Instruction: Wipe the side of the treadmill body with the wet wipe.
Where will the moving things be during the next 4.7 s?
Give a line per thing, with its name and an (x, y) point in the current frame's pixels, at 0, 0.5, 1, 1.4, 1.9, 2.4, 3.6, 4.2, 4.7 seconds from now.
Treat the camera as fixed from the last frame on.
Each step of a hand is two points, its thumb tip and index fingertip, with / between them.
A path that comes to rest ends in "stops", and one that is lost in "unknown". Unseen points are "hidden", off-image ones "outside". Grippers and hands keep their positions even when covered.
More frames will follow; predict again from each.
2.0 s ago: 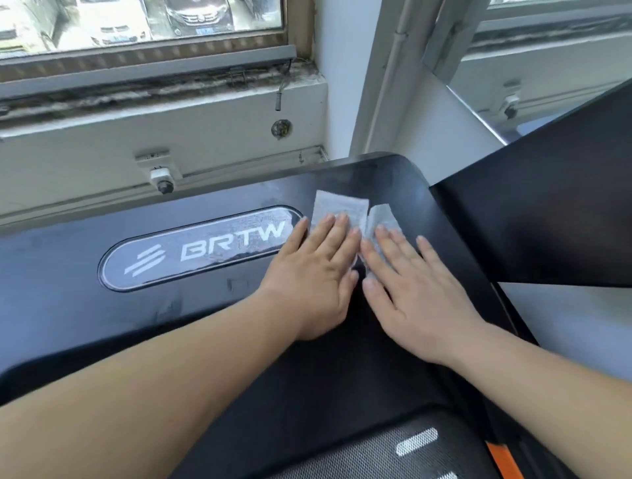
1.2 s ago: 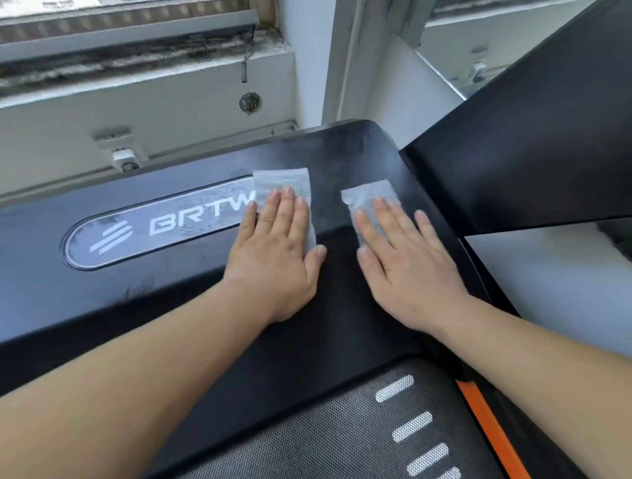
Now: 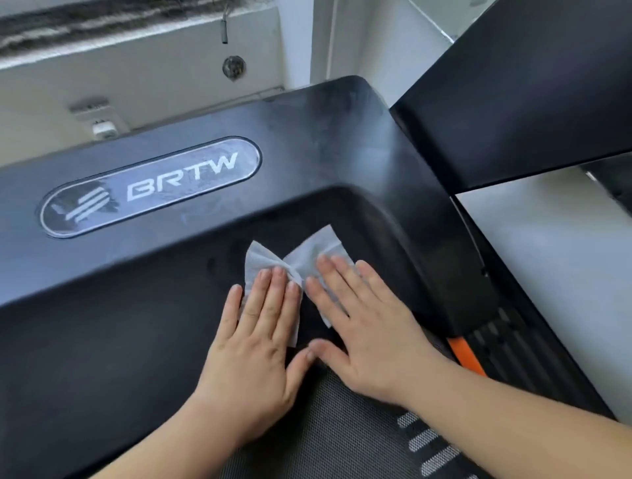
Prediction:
white wet wipe: (270, 269) (332, 174) (376, 242) (311, 284) (169, 298) (79, 331) outside outside outside
white wet wipe: (321, 257) (373, 224) (463, 245) (385, 269) (221, 288) (318, 254) (5, 232) outside (48, 410)
left hand: (308, 348)/(286, 287) (374, 238)/(347, 183) (415, 320)/(390, 261) (321, 365)/(314, 307) (217, 382)/(190, 326) (157, 385)/(103, 340) outside outside outside
right hand: (313, 335)/(318, 273) (376, 291)/(382, 234) (420, 301)/(460, 254) (335, 332)/(369, 279) (210, 400)/(219, 322) (258, 311)/(305, 266) outside/(23, 235) outside/(1, 321) outside/(82, 413)

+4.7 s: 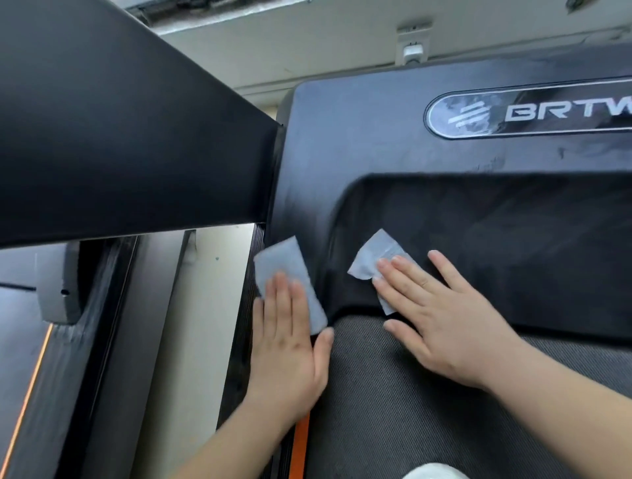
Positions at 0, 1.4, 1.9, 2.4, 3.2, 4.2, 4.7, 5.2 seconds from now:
white wet wipe: (284, 272) (373, 246) outside outside outside outside hidden hidden
white wet wipe: (379, 260) (482, 267) outside outside outside outside hidden hidden
left hand: (324, 337)/(292, 289) (425, 295)/(384, 241) outside outside outside unknown
right hand: (398, 320)/(393, 274) (503, 329)/(487, 286) outside outside outside unknown

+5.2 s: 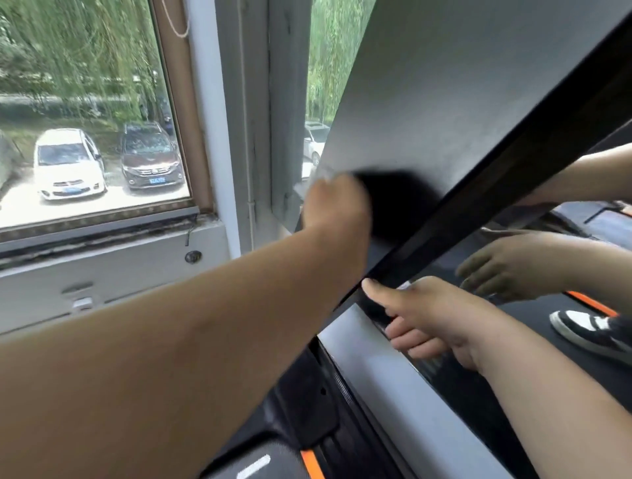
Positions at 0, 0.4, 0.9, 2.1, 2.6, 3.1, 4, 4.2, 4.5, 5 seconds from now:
white wet wipe: (304, 188) (305, 234) (300, 269) (283, 297) (292, 268) (301, 248) (376, 85) (375, 87) outside outside
left hand: (325, 183)/(324, 175) (333, 212)/(325, 220) (326, 233)/(324, 236) (297, 269)/(312, 286) (318, 228)/(320, 245) (332, 200)/(323, 225) (455, 91)/(387, 64) (449, 92)/(384, 70) (619, 1)/outside outside
right hand: (355, 283)/(377, 314) (395, 274)/(384, 245) (348, 294)/(354, 258) (332, 295)/(341, 287) (324, 296)/(341, 284) (412, 264)/(398, 227) (514, 148)/(510, 97) (556, 110)/(590, 13) outside unknown

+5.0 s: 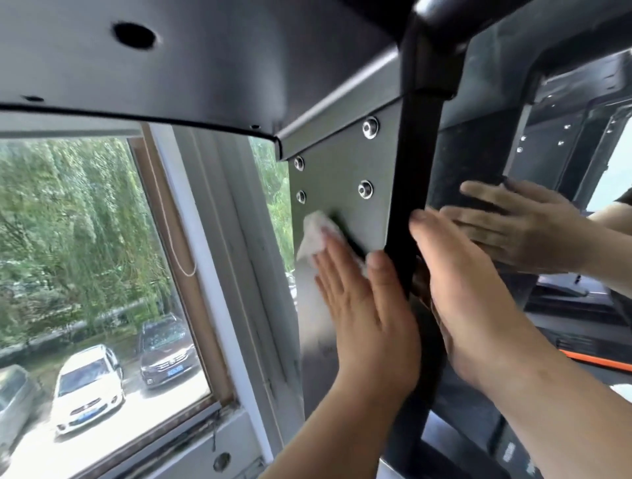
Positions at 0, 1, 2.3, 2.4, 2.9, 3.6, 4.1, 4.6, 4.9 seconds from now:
white wet wipe: (318, 237) (280, 262) (398, 348) (405, 328) (387, 431) (375, 464) outside outside outside
left hand: (361, 248)/(319, 229) (321, 275)/(298, 260) (376, 412)/(396, 351) (384, 394)/(399, 331) outside/(382, 433) outside/(372, 475) outside outside outside
right hand: (405, 213)/(376, 217) (406, 200)/(377, 197) (457, 226)/(398, 234) (416, 275)/(395, 294) (397, 377)/(381, 387) (381, 465)/(367, 476) outside outside outside

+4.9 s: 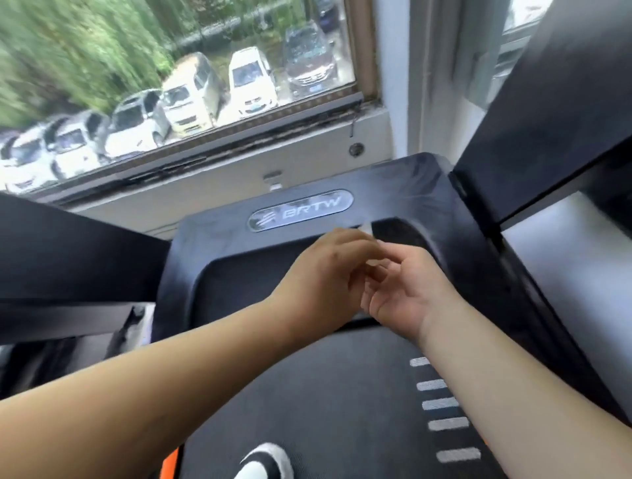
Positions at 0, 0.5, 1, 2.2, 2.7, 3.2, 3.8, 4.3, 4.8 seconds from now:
white wet wipe: (366, 230) (177, 317) (233, 280) (136, 237) (8, 210) outside outside (110, 278) outside
left hand: (358, 263)/(384, 258) (203, 307)/(216, 292) (217, 258)/(241, 260) (80, 272)/(88, 273) outside outside outside outside outside
right hand: (363, 251)/(348, 248) (180, 265)/(203, 251) (233, 280)/(260, 252) (126, 215)/(134, 222) outside outside outside (77, 264)/(92, 280) outside

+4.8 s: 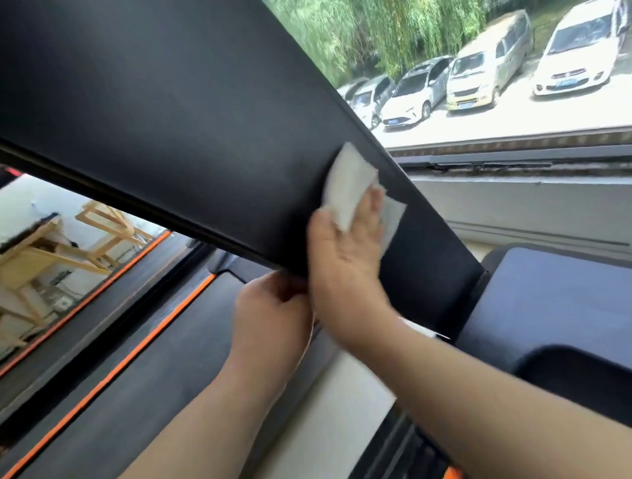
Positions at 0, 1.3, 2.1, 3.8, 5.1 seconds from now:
white wet wipe: (360, 193) outside (268, 126) (411, 287) (303, 298)
left hand: (322, 310)/(344, 299) (34, 189)/outside (244, 284)/(266, 279) (356, 347)/(379, 339) (303, 300)/(311, 292)
right hand: (319, 208)/(362, 173) outside (251, 183)/(268, 101) (422, 265)/(416, 272) (393, 219)/(388, 208)

